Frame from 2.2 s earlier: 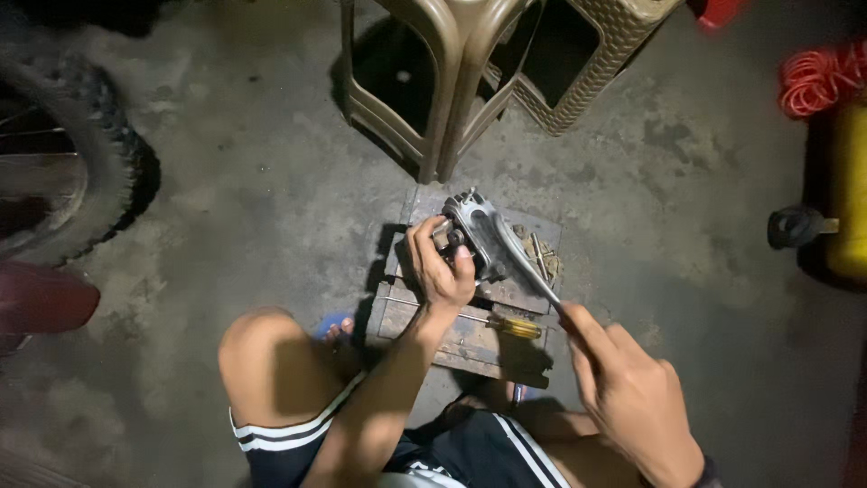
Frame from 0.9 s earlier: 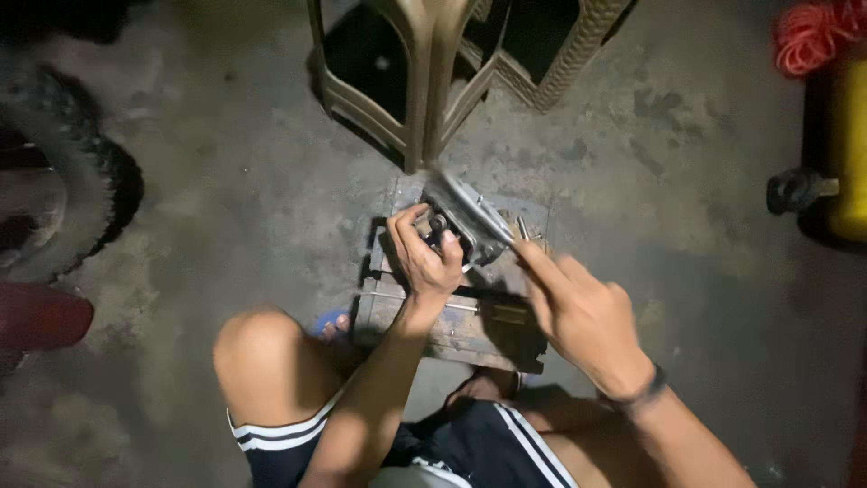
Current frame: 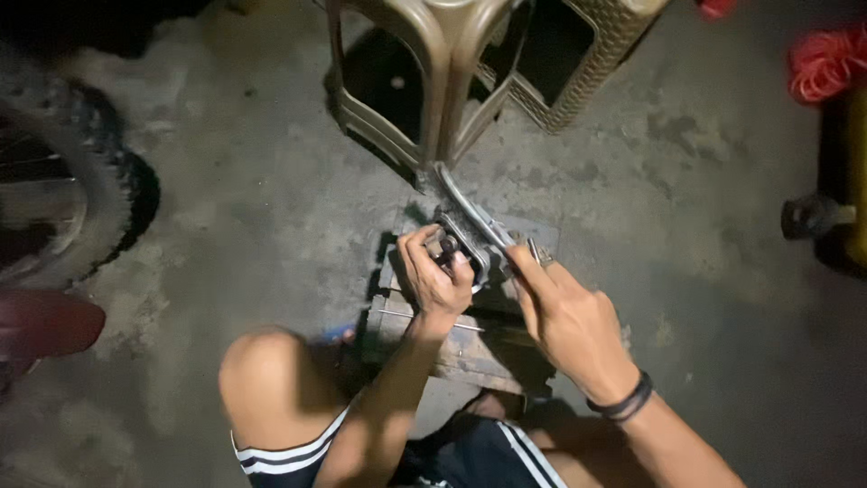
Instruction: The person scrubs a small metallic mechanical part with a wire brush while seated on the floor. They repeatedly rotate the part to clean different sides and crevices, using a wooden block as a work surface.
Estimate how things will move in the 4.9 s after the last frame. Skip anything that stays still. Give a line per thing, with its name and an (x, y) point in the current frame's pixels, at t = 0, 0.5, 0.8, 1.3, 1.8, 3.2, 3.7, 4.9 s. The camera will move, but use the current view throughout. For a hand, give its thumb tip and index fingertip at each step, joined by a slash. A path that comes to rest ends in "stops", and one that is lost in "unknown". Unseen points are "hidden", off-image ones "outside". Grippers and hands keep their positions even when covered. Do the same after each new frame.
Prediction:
wire brush with red handle: (493, 233) (515, 264) (499, 246) (498, 243) (479, 227) (471, 218) (500, 251) (512, 266)
right hand: (519, 285)/(512, 249) (542, 315)/(529, 279) (528, 297)/(510, 263) (523, 295)/(510, 261) (502, 278)/(494, 246) (494, 267)/(483, 228) (523, 303)/(510, 266) (533, 319)/(523, 278)

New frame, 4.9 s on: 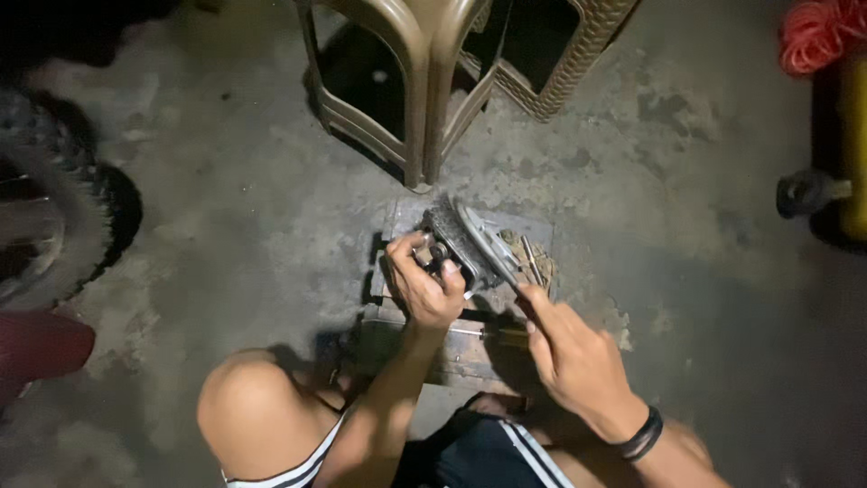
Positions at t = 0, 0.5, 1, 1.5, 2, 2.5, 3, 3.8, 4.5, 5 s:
wire brush with red handle: (507, 274) (470, 239) (469, 231) (506, 269) (518, 277) (494, 251) (472, 234) (490, 244) (671, 218) (675, 227)
left hand: (449, 265)/(424, 240) (452, 265)/(424, 241) (451, 266)/(425, 241) (447, 260)/(421, 237) (451, 263)/(424, 239) (450, 263)/(425, 240) (452, 262)/(425, 240) (448, 261)/(425, 237) (439, 267)/(417, 242) (422, 286)/(408, 256)
right hand: (530, 328)/(518, 286) (496, 291)/(484, 253) (504, 283)/(486, 239) (546, 334)/(531, 288) (556, 339)/(534, 289) (530, 305)/(512, 254) (502, 282)/(486, 233) (524, 302)/(509, 251) (670, 272)/(686, 228) (684, 285)/(689, 240)

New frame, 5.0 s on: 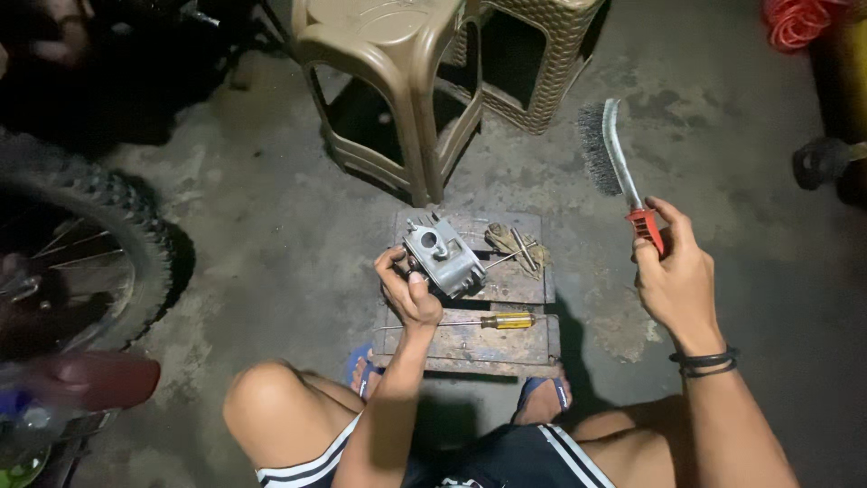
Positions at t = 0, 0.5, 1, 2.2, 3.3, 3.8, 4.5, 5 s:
silver metal cylinder head: (442, 258) (441, 256) (443, 256) (451, 229) (439, 150) (362, 217) (395, 245) (429, 242)
wire brush with red handle: (630, 192) (614, 198) (599, 195) (636, 187) (657, 179) (600, 198) (513, 231) (528, 210)
left hand: (413, 275)/(402, 254) (413, 275)/(403, 253) (415, 276)/(403, 255) (418, 217)/(400, 208) (456, 208)/(474, 187) (312, 191)/(330, 185) (351, 214)/(361, 222) (402, 218)/(394, 218)
right hand: (645, 242)/(647, 203) (632, 246)/(637, 208) (616, 247)/(625, 204) (647, 242)/(663, 203) (660, 229)/(680, 191) (614, 241)/(624, 212) (536, 255)/(545, 233) (545, 243)/(557, 226)

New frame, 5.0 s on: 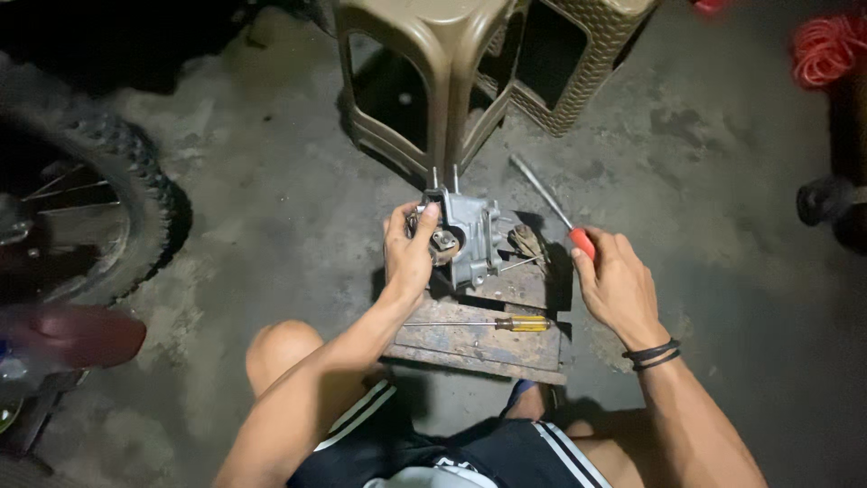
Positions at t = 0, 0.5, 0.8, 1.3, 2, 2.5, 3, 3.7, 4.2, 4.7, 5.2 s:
silver metal cylinder head: (457, 236) (459, 235) (460, 235) (463, 230) (473, 236) (475, 235) (464, 235) stops
wire brush with red handle: (561, 216) (585, 222) (582, 225) (575, 228) (587, 236) (574, 279) (539, 271) (558, 273) (555, 270) (508, 221) (479, 195)
left hand: (434, 208)/(422, 207) (426, 204)/(416, 219) (426, 214)/(421, 228) (441, 221)/(409, 208) (469, 256)/(452, 228) (459, 214)/(438, 195) (445, 232)/(431, 202) (486, 265)/(447, 222) (480, 256)/(464, 229) (481, 255)/(471, 227) (480, 259)/(466, 235)
right hand: (575, 252)/(587, 235) (603, 259)/(611, 237) (603, 261)/(607, 241) (597, 264)/(602, 238) (615, 279)/(620, 251) (622, 347)/(604, 295) (586, 324)/(564, 289) (603, 330)/(584, 287) (607, 320)/(584, 286) (540, 267)/(527, 230) (508, 236)/(492, 208)

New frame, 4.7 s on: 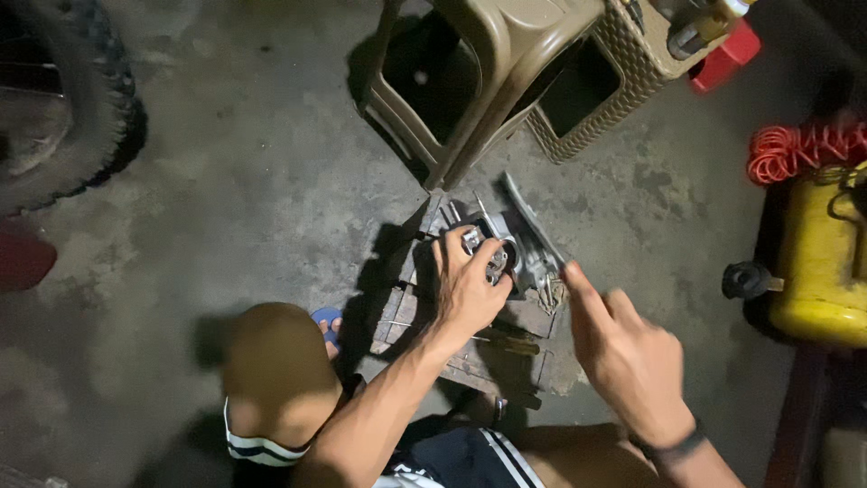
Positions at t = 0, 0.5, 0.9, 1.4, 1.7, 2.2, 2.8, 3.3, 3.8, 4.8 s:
wire brush with red handle: (554, 252) (529, 218) (546, 255) (540, 238) (551, 250) (548, 239) (557, 257) (552, 258) (549, 248) (554, 264)
right hand: (575, 306)/(573, 268) (547, 266)/(540, 235) (565, 309)/(564, 275) (555, 299)/(562, 266) (570, 312)/(572, 280) (559, 292)/(559, 258) (565, 320)/(571, 281) (556, 324)/(564, 286) (550, 312)/(560, 274) (557, 328)/(567, 294)

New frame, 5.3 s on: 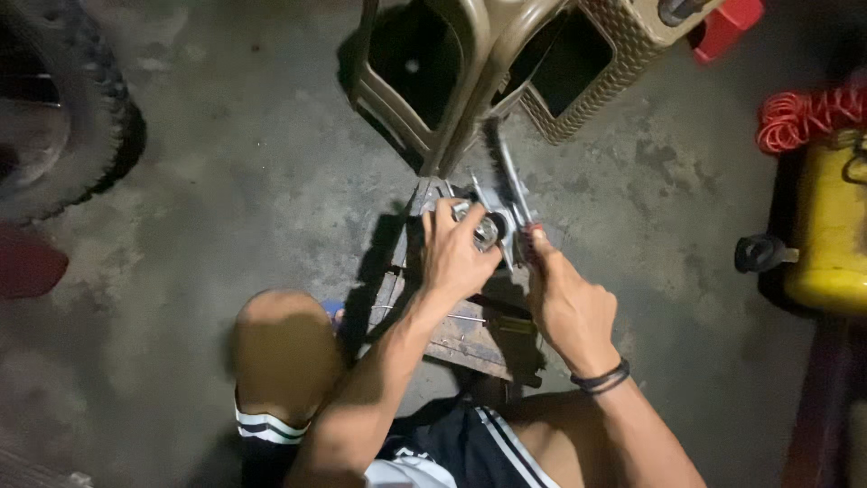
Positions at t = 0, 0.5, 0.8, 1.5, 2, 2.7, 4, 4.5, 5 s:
wire brush with red handle: (524, 211) (518, 206) (553, 212) (552, 199) (538, 213) (578, 271) (595, 260) (607, 293) (601, 269)
right hand: (537, 267)/(538, 233) (530, 262)/(536, 232) (565, 279)/(574, 244) (559, 260)/(569, 222) (548, 269)/(555, 247) (614, 341)/(611, 300) (621, 320)/(591, 287) (637, 344)/(630, 314) (638, 310)/(633, 279)

